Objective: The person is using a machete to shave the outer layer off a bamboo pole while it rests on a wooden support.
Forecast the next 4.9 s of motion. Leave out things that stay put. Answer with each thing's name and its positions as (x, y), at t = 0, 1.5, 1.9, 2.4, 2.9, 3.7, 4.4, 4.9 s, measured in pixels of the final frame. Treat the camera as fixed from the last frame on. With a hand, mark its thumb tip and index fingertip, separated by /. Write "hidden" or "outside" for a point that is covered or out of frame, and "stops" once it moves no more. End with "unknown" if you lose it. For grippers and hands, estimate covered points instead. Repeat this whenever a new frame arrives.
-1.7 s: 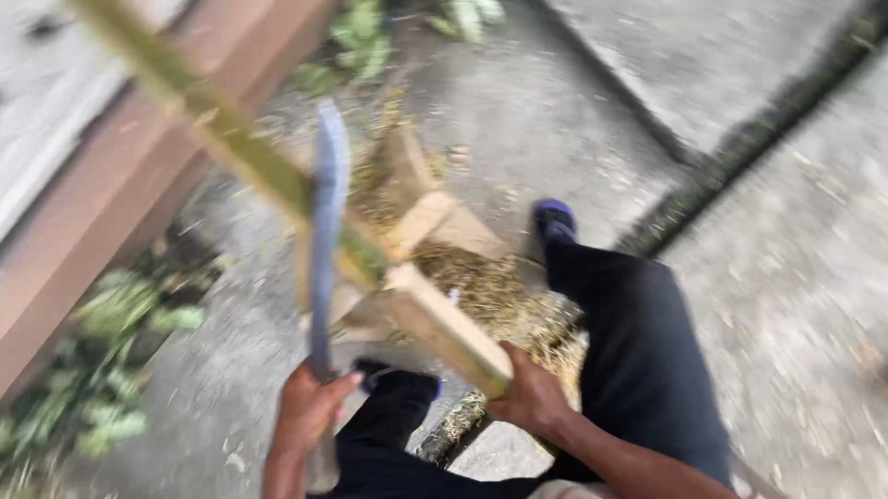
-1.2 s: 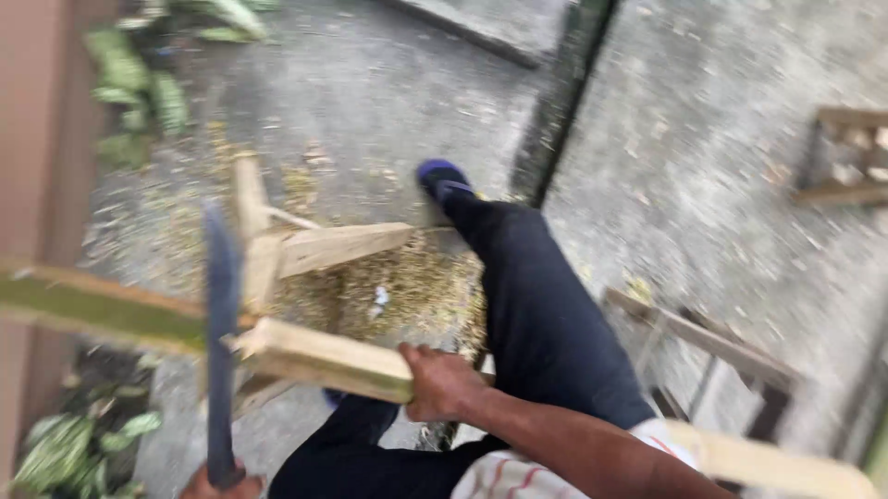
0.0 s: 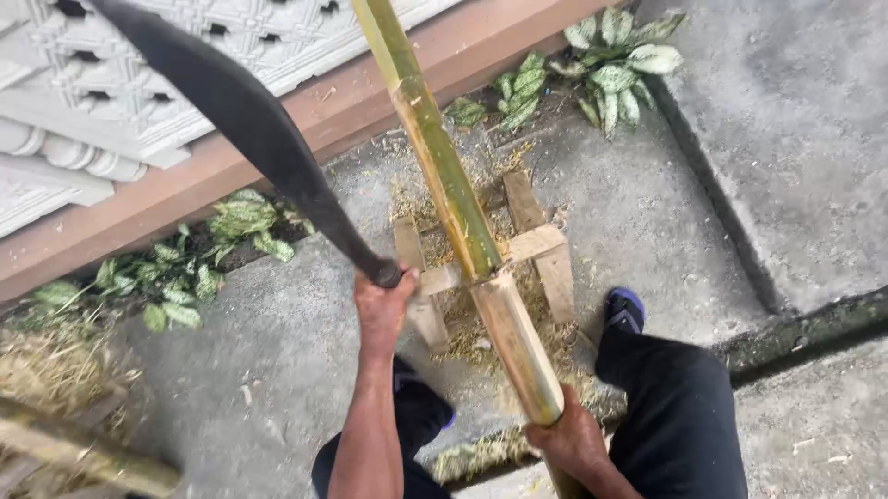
machete with wooden handle: (305, 187) (365, 246) (375, 251) (457, 326) (458, 327) (493, 297) (537, 332) (542, 343)
left hand: (410, 270)/(394, 261) (430, 342)/(421, 334) (425, 336)/(420, 334) (447, 386)/(433, 383) (468, 398)/(453, 376) (427, 327)/(426, 319) (449, 339)/(450, 335) (447, 349)/(446, 343)
right hand: (532, 430)/(563, 384) (529, 428)/(557, 382) (531, 428)/(558, 381) (533, 425)/(562, 378) (529, 422)/(550, 378) (532, 419)/(555, 369) stops

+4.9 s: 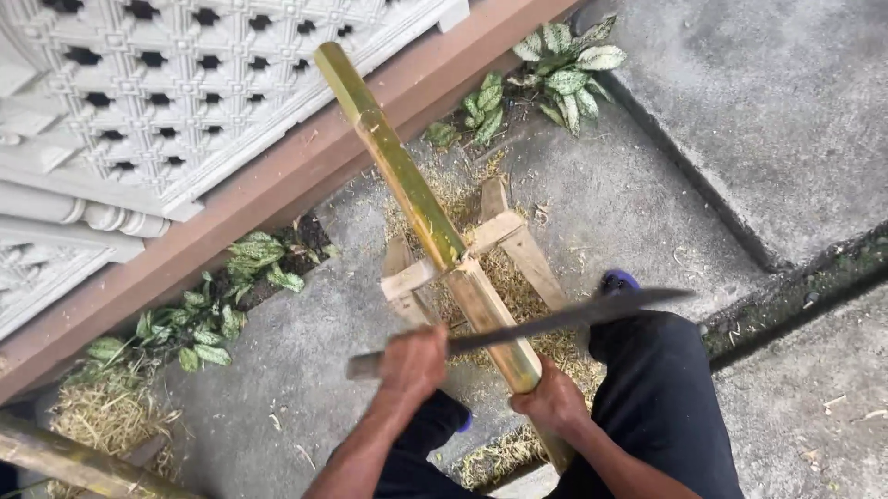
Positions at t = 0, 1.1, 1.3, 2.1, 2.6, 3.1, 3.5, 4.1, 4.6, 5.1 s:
machete with wooden handle: (516, 331) (438, 276) (394, 238) (426, 279) (442, 294) (440, 298) (417, 281) (415, 281) (463, 314) (438, 289)
left hand: (428, 350)/(427, 344) (416, 334)/(409, 326) (426, 298)/(408, 294) (429, 313)/(428, 321) (443, 313)/(447, 322) (424, 300)/(417, 310) (422, 299)/(412, 304) (425, 305)/(423, 313) (443, 319)/(437, 332) (429, 300)/(418, 305)
right hand: (513, 405)/(538, 359) (513, 415)/(539, 365) (512, 412)/(537, 363) (515, 414)/(539, 368) (514, 415)/(541, 368) (515, 413)/(541, 363) (513, 414)/(537, 366) (513, 415)/(538, 368) (515, 414)/(540, 369) (515, 420)/(526, 373)

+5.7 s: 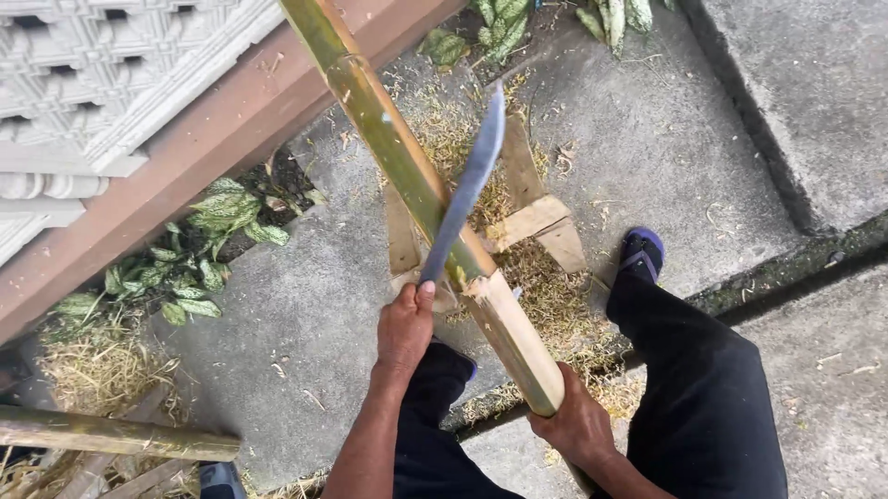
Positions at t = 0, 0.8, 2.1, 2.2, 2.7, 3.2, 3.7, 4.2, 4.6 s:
machete with wooden handle: (434, 263) (390, 253) (427, 281) (388, 255) (433, 288) (438, 291) (434, 292) (382, 262) (399, 268)
left hand: (427, 281)/(421, 295) (402, 282)/(414, 298) (439, 303)/(434, 309) (407, 286)/(418, 301) (431, 308)/(434, 323) (435, 303)/(438, 326) (429, 302)/(422, 307) (398, 287)/(407, 300) (399, 290)/(411, 297)

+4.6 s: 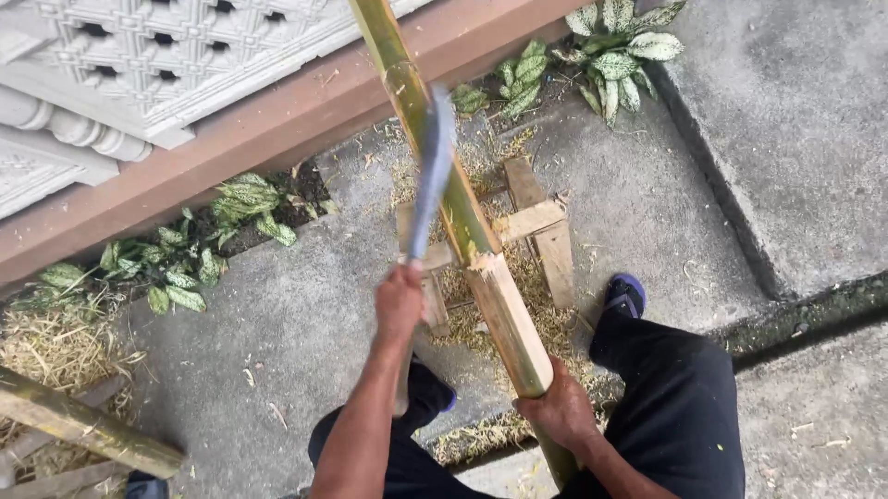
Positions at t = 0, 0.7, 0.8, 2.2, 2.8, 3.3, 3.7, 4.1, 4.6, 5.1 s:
machete with wooden handle: (416, 249) (429, 243) (447, 275) (437, 254) (448, 261) (490, 294) (476, 280) (475, 284) (465, 278) (434, 231)
left hand: (415, 268)/(423, 280) (419, 266)/(421, 277) (440, 280)/(432, 281) (440, 273)/(437, 283) (452, 283)/(452, 291) (492, 319)/(491, 327) (476, 306)/(476, 331) (470, 298)/(471, 317) (458, 269)/(450, 285) (442, 251)/(443, 267)

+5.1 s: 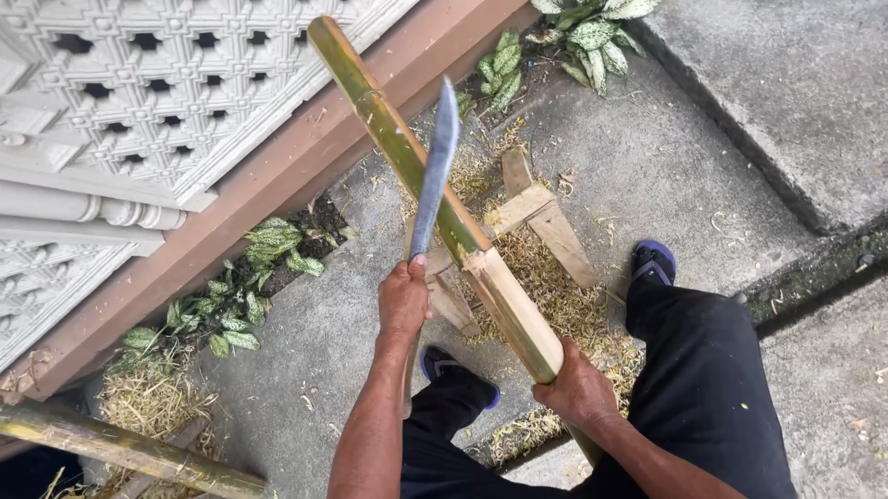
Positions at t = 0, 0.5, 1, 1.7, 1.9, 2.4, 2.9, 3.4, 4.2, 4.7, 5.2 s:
machete with wooden handle: (419, 245) (460, 293) (432, 266) (447, 287) (426, 265) (449, 285) (421, 257) (442, 287) (420, 251) (456, 292) (441, 276)
left hand: (428, 263)/(434, 277) (454, 288)/(445, 307) (431, 276)/(427, 292) (428, 279)/(432, 297) (432, 278)/(432, 296) (430, 286)/(426, 289) (429, 278)/(435, 291) (437, 284)/(436, 306) (427, 266)/(428, 287) (450, 292)/(438, 307) (434, 280)/(433, 298)

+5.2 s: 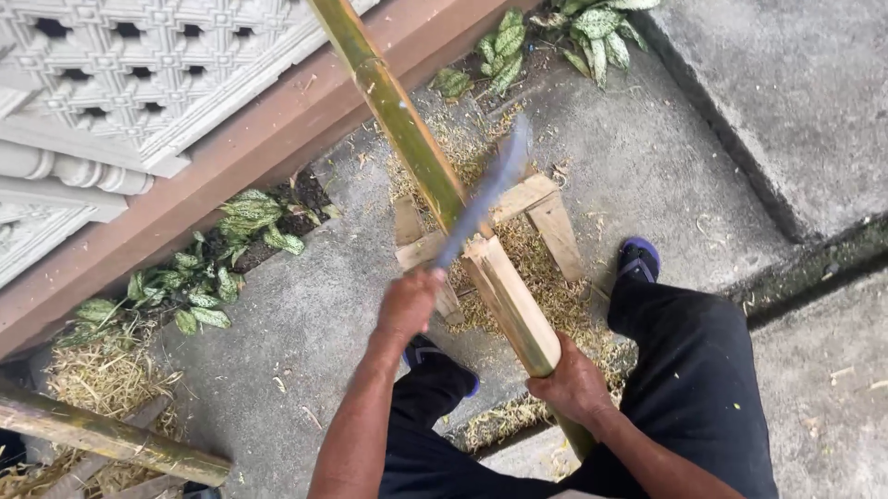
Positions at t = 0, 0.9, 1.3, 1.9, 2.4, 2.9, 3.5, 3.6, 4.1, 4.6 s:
machete with wooden handle: (441, 263) (475, 280) (485, 285) (455, 266) (466, 281) (472, 280) (467, 280) (472, 283) (488, 310) (461, 288)
partly shaved green bamboo pole: (462, 220) (459, 221) (459, 220) (463, 224) (462, 225) (462, 227) (462, 230) (463, 232) (467, 237) (470, 239)
left hand: (434, 266)/(432, 285) (468, 296)/(457, 320) (474, 298)/(458, 311) (454, 289)/(443, 317) (475, 307)/(460, 316) (460, 292)/(448, 313) (470, 302)/(453, 321) (468, 298)/(452, 320) (483, 318)/(456, 330) (469, 297)/(432, 315)
right hand: (534, 387)/(561, 333) (521, 389)/(550, 339) (523, 387)/(552, 335) (527, 387)/(556, 338) (527, 391)/(553, 342) (527, 395)/(551, 343) (528, 400)/(550, 354) (530, 400)/(549, 354) (536, 398)/(557, 347) (544, 401)/(574, 345)

